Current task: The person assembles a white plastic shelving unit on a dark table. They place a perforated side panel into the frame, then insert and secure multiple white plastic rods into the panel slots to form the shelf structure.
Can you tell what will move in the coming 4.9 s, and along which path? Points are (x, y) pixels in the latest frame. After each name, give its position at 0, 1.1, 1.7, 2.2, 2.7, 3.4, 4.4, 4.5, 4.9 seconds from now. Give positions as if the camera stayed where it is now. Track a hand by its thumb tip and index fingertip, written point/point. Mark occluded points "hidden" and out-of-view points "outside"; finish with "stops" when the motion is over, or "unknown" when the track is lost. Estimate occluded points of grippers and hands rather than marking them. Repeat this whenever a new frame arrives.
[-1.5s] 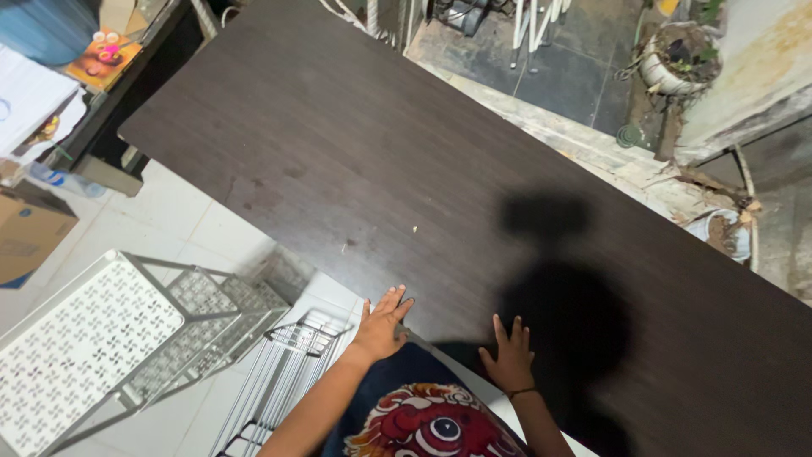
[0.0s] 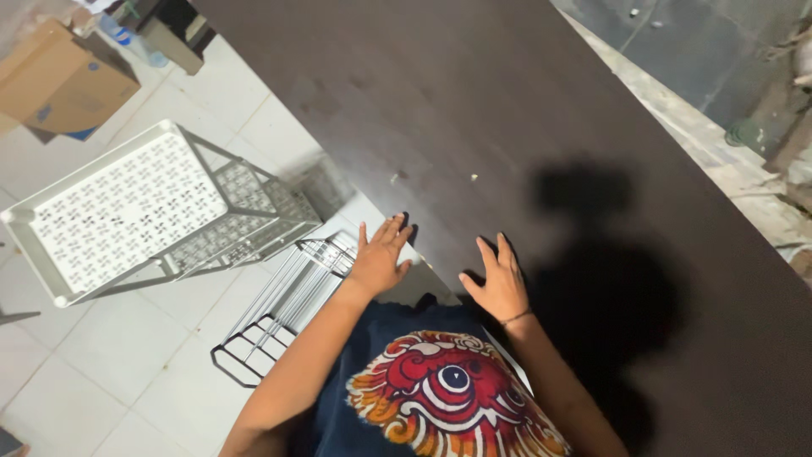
white plastic shelving rack: (178, 222) (178, 222) (168, 241) (179, 237) (190, 190) (393, 112) (463, 151) (467, 146) (587, 124)
left hand: (406, 264)/(408, 228) (252, 268)/(225, 237) (165, 307)/(158, 301) (169, 298)/(164, 288) (209, 215)/(177, 198) (620, 244)/(580, 166) (692, 341)/(695, 289) (698, 340)/(701, 288) (717, 397)/(727, 341)
right hand: (462, 276)/(481, 238) (323, 266)/(330, 224) (305, 251)/(305, 226) (321, 240)/(316, 232) (411, 223)/(394, 221) (552, 248)/(522, 228) (559, 312)/(542, 294) (558, 314)/(542, 296) (584, 316)/(571, 300)

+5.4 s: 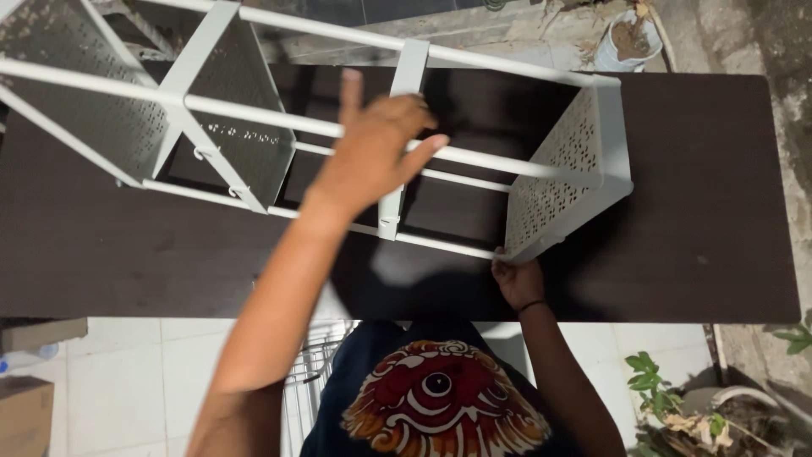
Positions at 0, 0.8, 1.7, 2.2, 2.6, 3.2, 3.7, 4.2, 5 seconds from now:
white plastic shelving rack: (317, 133) (355, 117) (385, 156) (388, 173) (410, 167) (414, 164) (413, 157) (370, 152) (352, 144)
small white plastic hook: (556, 240) (556, 240) (556, 240) (556, 240) (556, 240) (556, 240) (556, 240) (556, 240) (579, 163)
left hand: (440, 149)/(426, 124) (403, 75)/(356, 56) (457, 68)/(431, 56) (452, 86)/(435, 80) (501, 258)/(479, 207) (523, 262)/(508, 240) (515, 249)/(502, 228) (563, 203)/(574, 193) (605, 164)/(611, 149)
right hand: (510, 251)/(510, 241) (582, 243)/(541, 241) (639, 235)/(626, 249) (640, 231)/(631, 251) (641, 216)/(672, 202) (655, 200)/(672, 193) (654, 201)/(678, 193) (641, 166)/(638, 162) (617, 161)/(608, 163)

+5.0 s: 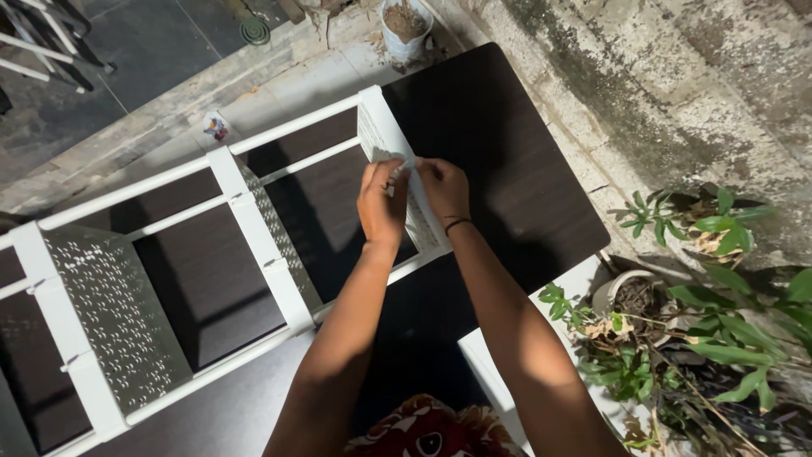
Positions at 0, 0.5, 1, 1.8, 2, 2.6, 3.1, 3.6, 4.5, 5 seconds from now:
small white plastic hook: (406, 164) (405, 161) (421, 157) (545, 257) (527, 268) (490, 285) (489, 285) (485, 285) (510, 300) (510, 300)
left hand: (404, 175)/(400, 161) (407, 175)/(408, 159) (415, 179)/(411, 154) (526, 264)/(522, 265) (511, 275)/(503, 280) (482, 288)/(483, 291) (484, 293)/(483, 287) (480, 290)/(476, 288) (435, 368)/(428, 354) (308, 299)/(301, 283)
right hand: (419, 161)/(417, 162) (421, 157)/(419, 159) (439, 155)/(434, 150) (530, 260)/(531, 248) (515, 269)/(511, 261) (484, 282)/(482, 275) (489, 281)/(484, 272) (487, 283)/(483, 274) (433, 355)/(427, 345) (329, 273)/(336, 267)

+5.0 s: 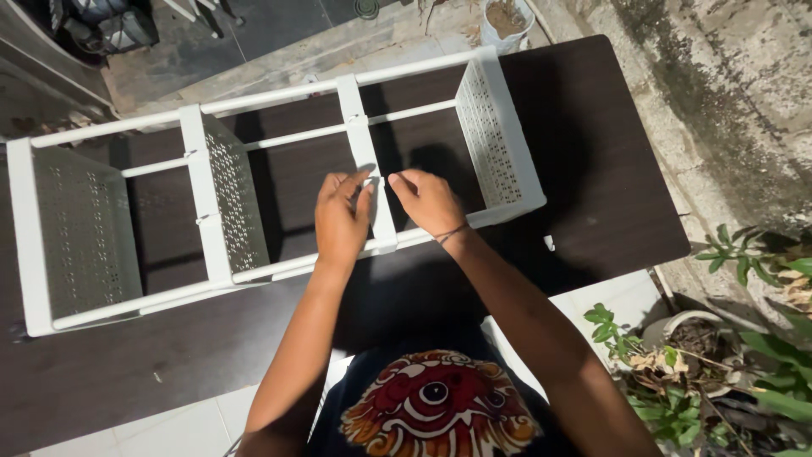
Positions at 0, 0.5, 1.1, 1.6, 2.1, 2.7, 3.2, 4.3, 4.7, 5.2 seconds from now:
small white plastic hook: (372, 182) (377, 183) (388, 182) (403, 179) (407, 176) (510, 238) (543, 263) (531, 267) stops
left hand: (370, 188)/(368, 173) (369, 188)/(369, 182) (381, 192)/(379, 183) (393, 192)/(395, 182) (403, 193)/(399, 187) (502, 258)/(500, 249) (536, 273)/(528, 264) (524, 278)/(515, 269) stops
right hand: (391, 176)/(396, 178) (385, 183)/(388, 187) (396, 179)/(391, 187) (408, 177)/(407, 185) (403, 178)/(402, 177) (502, 242)/(498, 231) (533, 262)/(529, 250) (534, 265)/(526, 257) stops

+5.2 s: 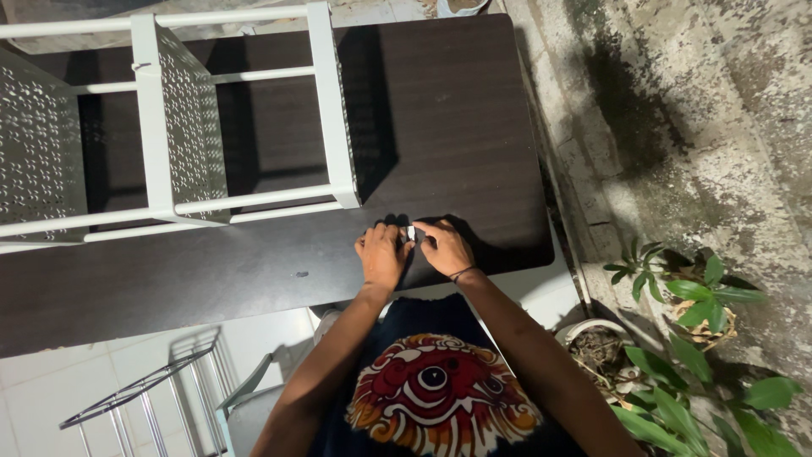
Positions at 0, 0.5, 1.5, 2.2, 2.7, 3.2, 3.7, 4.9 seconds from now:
small white plastic hook: (142, 66) (142, 66) (142, 66) (174, 56) (214, 69) (215, 78) (235, 115) (415, 240)
left hand: (411, 245)/(402, 233) (402, 252)/(390, 242) (226, 195)/(208, 183) (223, 96)/(190, 59) (221, 98)/(217, 76) (234, 99)/(229, 88) (276, 148)/(272, 138) (419, 254)/(409, 232)
right hand: (424, 239)/(415, 222) (424, 235)/(420, 215) (243, 184)/(239, 159) (235, 74)/(244, 77) (266, 78)/(266, 82) (267, 87)/(266, 82) (284, 128)/(284, 116) (420, 237)/(421, 229)

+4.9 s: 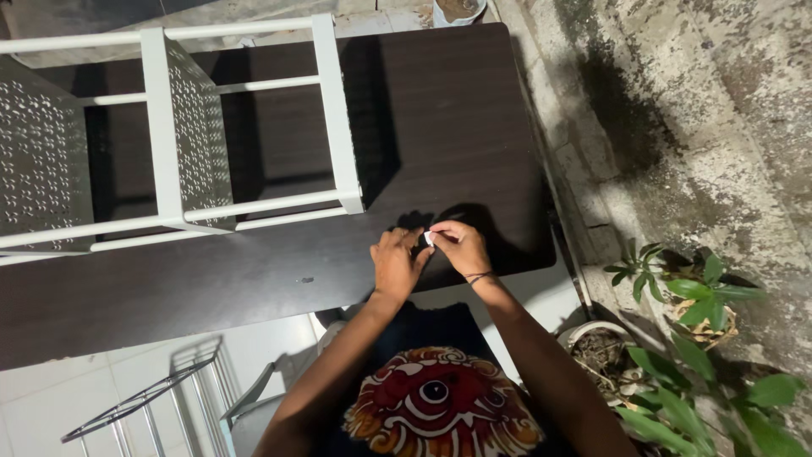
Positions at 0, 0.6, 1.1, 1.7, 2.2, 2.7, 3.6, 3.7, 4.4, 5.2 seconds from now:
white plastic shelving rack: (86, 150) (86, 150) (86, 150) (86, 150) (86, 150) (86, 150) (86, 150) (86, 150) (119, 143) (115, 142)
left hand: (431, 252)/(421, 230) (424, 258)/(417, 237) (419, 257)/(414, 234) (414, 255)/(406, 234) (410, 261)/(397, 236) (409, 259)/(398, 232) (255, 204)/(238, 179) (237, 176)/(208, 147) (261, 176)/(213, 129) (256, 171)/(212, 133)
right hand: (432, 235)/(432, 228) (426, 241)/(424, 232) (425, 244)/(422, 232) (424, 244)/(422, 231) (427, 244)/(424, 230) (427, 244)/(426, 230) (301, 243)/(300, 205) (287, 232)/(287, 197) (305, 214)/(336, 208) (281, 223)/(307, 213)

